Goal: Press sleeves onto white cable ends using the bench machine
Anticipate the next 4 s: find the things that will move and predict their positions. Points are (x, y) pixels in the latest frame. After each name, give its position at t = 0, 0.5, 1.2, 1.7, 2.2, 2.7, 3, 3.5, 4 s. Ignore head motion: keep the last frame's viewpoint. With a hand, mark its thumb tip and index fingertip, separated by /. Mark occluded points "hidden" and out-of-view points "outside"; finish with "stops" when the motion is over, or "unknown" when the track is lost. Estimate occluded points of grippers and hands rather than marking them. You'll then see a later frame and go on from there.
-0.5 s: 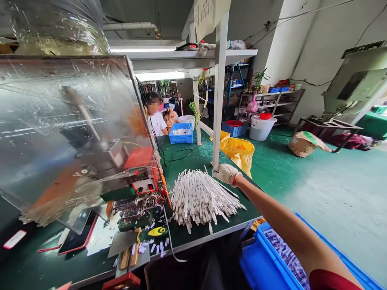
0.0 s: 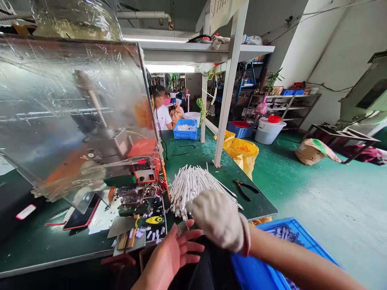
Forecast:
white cable: hidden (177, 225) (162, 210) (147, 228) (129, 248) (126, 235) (127, 232) (125, 236) (125, 231)
white cable: hidden hidden (199, 180) (153, 233) (131, 249) (128, 236) (129, 233) (128, 234) (128, 230)
left hand: (177, 228)/(192, 230) (183, 244)/(190, 252) (169, 229)/(178, 224) (147, 262)/(159, 269) outside (111, 282)/(120, 284) (116, 279)/(129, 281) (120, 270)/(132, 273) (119, 258)/(129, 277)

